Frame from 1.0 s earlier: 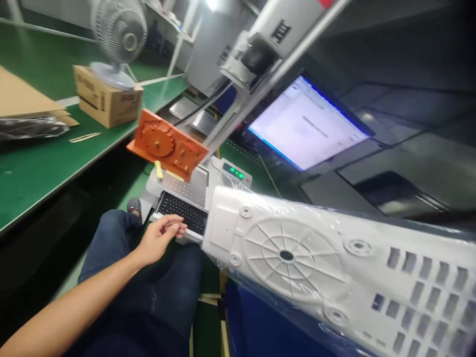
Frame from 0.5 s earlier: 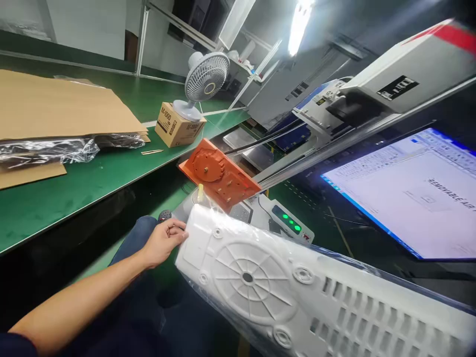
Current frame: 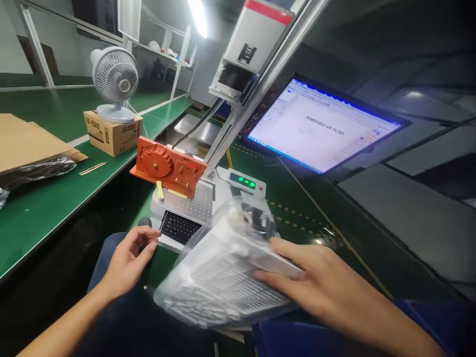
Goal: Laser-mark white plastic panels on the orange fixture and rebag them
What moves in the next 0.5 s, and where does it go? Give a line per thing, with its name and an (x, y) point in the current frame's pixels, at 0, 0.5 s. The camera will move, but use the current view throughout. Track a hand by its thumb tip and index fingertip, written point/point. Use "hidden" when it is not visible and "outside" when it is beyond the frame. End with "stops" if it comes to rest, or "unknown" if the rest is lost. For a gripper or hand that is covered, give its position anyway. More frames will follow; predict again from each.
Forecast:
white plastic vented panel: (227, 270) (227, 293)
clear plastic bag: (219, 270) (226, 301)
left hand: (153, 241)/(154, 233) (233, 265)/(224, 247)
right hand: (255, 267)/(278, 274) (231, 265)/(241, 261)

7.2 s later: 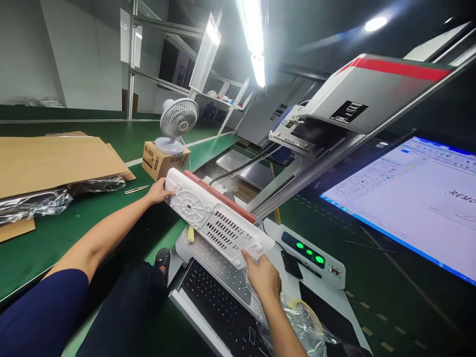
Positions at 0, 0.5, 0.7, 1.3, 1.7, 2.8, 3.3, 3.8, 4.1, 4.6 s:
white plastic vented panel: (216, 217) (216, 213) (216, 213) (214, 210) (215, 211) (210, 209) stops
clear plastic bag: (301, 325) (301, 325) (301, 325) (301, 325) (301, 325) (301, 325) outside outside outside outside
left hand: (174, 193)/(169, 182) (177, 191)/(172, 179) (178, 190)/(173, 178) (178, 190)/(172, 175) (194, 193)/(196, 174) (199, 194)/(200, 179) (158, 194)/(156, 181) (137, 204)/(134, 199) stops

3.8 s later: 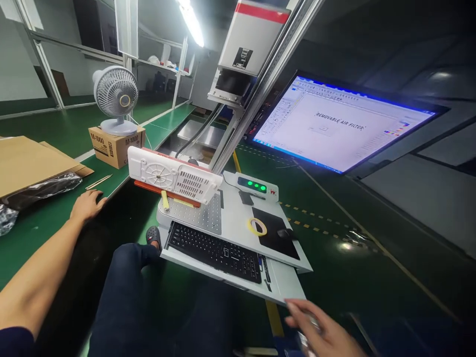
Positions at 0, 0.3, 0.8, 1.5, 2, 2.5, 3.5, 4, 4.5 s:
clear plastic bag: (306, 342) outside (288, 333) (264, 298) stops
right hand: (273, 299)/(270, 305) (231, 270)/(229, 275) (231, 256)/(229, 252) (230, 250)/(229, 257) stops

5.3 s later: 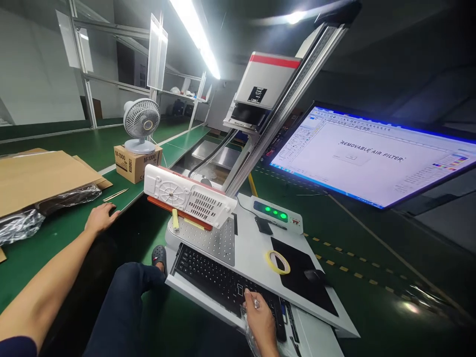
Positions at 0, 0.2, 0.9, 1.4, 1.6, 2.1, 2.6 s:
white plastic vented panel: (188, 196) (188, 196) (190, 195) (191, 196) (191, 196) (191, 196) (188, 207)
clear plastic bag: (251, 337) (258, 328) (234, 279) (233, 274) (232, 273) (232, 275) (238, 293)
left hand: (119, 210)/(116, 208) (119, 211)/(117, 209) (158, 183)/(150, 177) (160, 187)/(154, 181) (160, 187)/(156, 183) (160, 187)/(155, 183) (151, 194)/(146, 187)
right hand: (246, 286)/(245, 298) (246, 268)/(246, 278) (221, 214)/(225, 216) (220, 215)/(223, 216) (219, 215)/(222, 216) (219, 215)/(221, 216) (224, 230)/(224, 231)

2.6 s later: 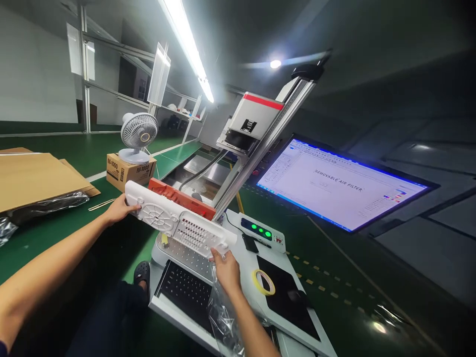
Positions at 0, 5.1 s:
clear plastic bag: (225, 317) outside
right hand: (213, 248)/(213, 248) outside

